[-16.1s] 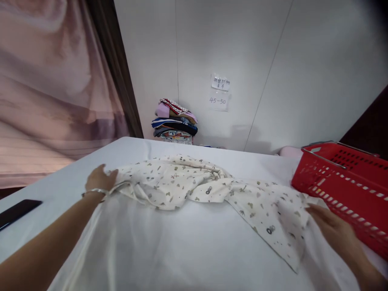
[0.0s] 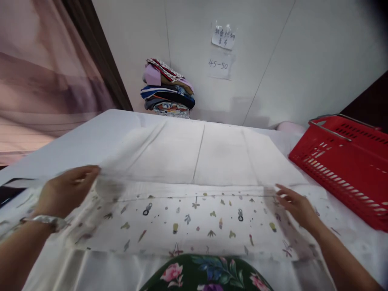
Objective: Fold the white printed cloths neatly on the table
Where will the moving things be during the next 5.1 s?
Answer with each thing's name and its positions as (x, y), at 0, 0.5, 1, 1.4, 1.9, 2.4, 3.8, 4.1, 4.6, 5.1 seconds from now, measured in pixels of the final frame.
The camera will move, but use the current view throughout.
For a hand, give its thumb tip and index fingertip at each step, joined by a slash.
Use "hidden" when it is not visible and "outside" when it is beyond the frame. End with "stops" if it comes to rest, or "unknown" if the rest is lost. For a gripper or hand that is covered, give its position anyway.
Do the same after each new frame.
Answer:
white printed cloth garment: (194, 202) (199, 185) (196, 181) (198, 171) (198, 165) (201, 148) (185, 176) (182, 173) (186, 170) (187, 165)
left hand: (100, 172)/(97, 170) (139, 197)/(149, 190) (120, 160)/(125, 160) (142, 121)/(143, 120) (140, 138)/(141, 139) (185, 135)/(185, 133) (155, 153)/(158, 153) (220, 180)/(227, 180) (223, 179)/(228, 179) (247, 165)/(246, 163)
right hand: (280, 197)/(277, 186) (260, 192)/(251, 186) (272, 172)/(268, 171) (272, 137)/(272, 132) (269, 161)/(271, 150) (235, 143)/(236, 135) (266, 174)/(260, 172) (241, 169)/(241, 167) (270, 158)/(264, 161) (252, 165)/(250, 159)

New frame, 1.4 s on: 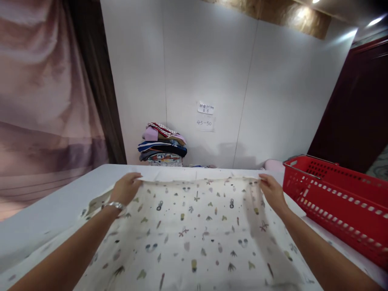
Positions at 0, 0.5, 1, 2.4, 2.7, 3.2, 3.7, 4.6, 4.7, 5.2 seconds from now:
white printed cloth garment: (194, 230) (194, 222) (196, 200) (179, 240) (176, 236) (181, 231) (181, 224) (180, 223) (181, 226) (172, 234)
left hand: (140, 179)/(140, 178) (134, 197)/(134, 197) (180, 186)/(179, 184) (148, 212)/(150, 212) (220, 240)/(228, 239) (223, 237)/(229, 237) (245, 215)/(244, 213) (232, 214)/(230, 216) (233, 214)/(229, 215) (210, 225)/(207, 228)
right hand: (260, 182)/(259, 176) (265, 207)/(264, 195) (230, 189)/(229, 181) (267, 224)/(261, 222) (241, 221)/(241, 218) (266, 203)/(262, 207) (252, 214)/(248, 207) (259, 200)/(259, 200) (258, 196)/(258, 197) (220, 230)/(214, 232)

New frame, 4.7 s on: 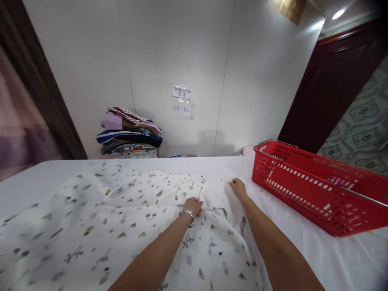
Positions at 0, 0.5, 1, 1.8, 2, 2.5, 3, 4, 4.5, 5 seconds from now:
white printed cloth garment: (149, 222) (125, 239) (116, 239) (116, 237) (116, 239) (116, 238) (117, 238) (103, 245) (119, 237) (139, 222)
left hand: (205, 202)/(201, 204) (173, 221)/(171, 223) (170, 230)/(166, 237) (171, 236)/(168, 240) (171, 235)/(168, 239) (170, 235)/(169, 238) (169, 232)/(165, 237) (169, 210)/(164, 207) (200, 202)/(201, 198) (251, 275)/(258, 261)
right hand: (231, 182)/(230, 183) (184, 223)/(179, 226) (176, 232)/(173, 235) (180, 237)/(171, 232) (180, 238)/(171, 233) (179, 240)/(171, 231) (174, 248)/(164, 237) (179, 236)/(174, 209) (218, 165)/(216, 167) (229, 159)/(229, 163)

